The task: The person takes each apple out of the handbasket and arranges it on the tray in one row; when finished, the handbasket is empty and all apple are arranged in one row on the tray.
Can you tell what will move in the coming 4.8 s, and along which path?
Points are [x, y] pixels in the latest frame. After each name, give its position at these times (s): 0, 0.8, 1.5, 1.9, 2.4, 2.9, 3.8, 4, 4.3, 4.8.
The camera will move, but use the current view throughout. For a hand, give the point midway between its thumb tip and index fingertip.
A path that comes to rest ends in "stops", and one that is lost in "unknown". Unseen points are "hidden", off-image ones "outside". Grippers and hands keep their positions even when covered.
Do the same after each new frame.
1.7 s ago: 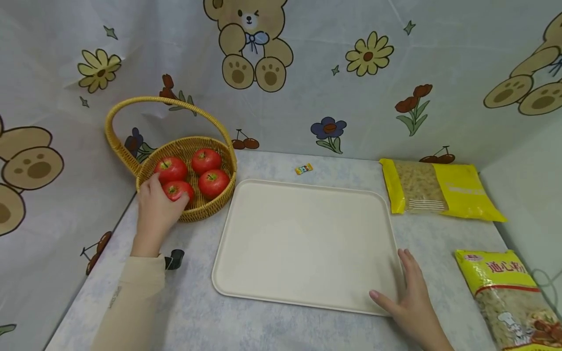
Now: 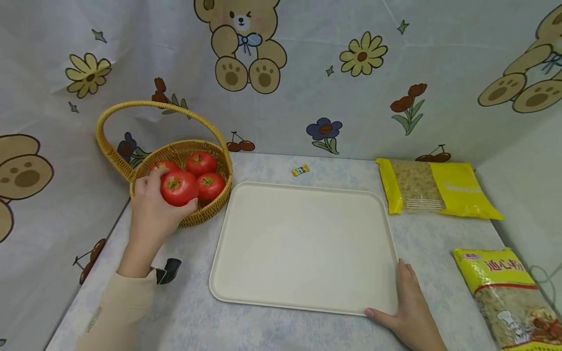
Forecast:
red apple: [179, 188] [284, 196] [365, 219] [379, 217] [381, 219] [379, 218] stops
left hand: [183, 185] [294, 195] [374, 218] [388, 217] [390, 219] [383, 211] [257, 182] [226, 179] [208, 178] [214, 181]

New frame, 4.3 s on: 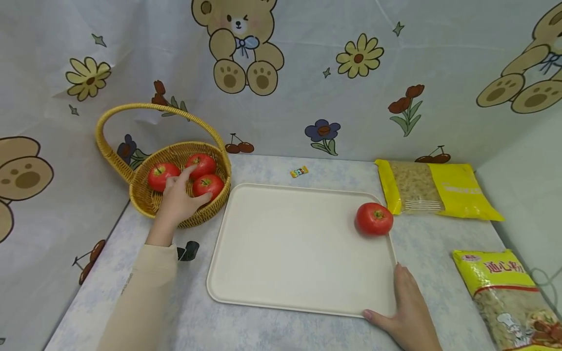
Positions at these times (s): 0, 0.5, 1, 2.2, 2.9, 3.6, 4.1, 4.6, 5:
red apple: [207, 188] [208, 187] [209, 187] [292, 198] [339, 210] [336, 211] stops
left hand: [206, 179] [212, 182] [214, 183] [303, 195] [348, 208] [343, 209] [299, 204] [192, 177] [171, 174]

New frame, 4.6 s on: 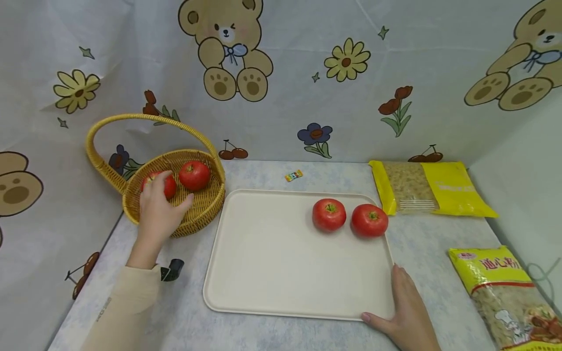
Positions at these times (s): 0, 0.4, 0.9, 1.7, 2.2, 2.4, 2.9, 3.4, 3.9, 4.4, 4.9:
red apple: [159, 185] [161, 185] [162, 184] [163, 186] [180, 181] [206, 185] [270, 203] [292, 207] stops
left hand: [184, 184] [164, 182] [160, 181] [165, 184] [183, 177] [211, 181] [275, 201] [297, 205] [300, 206] [287, 202] [197, 173]

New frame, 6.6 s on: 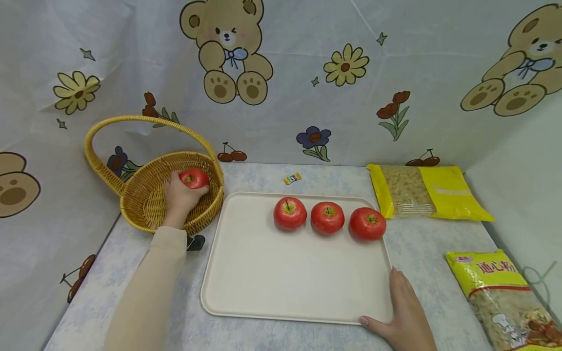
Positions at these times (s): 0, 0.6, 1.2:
red apple: [194, 179] [214, 191] [255, 208]
left hand: [196, 179] [220, 187] [259, 204]

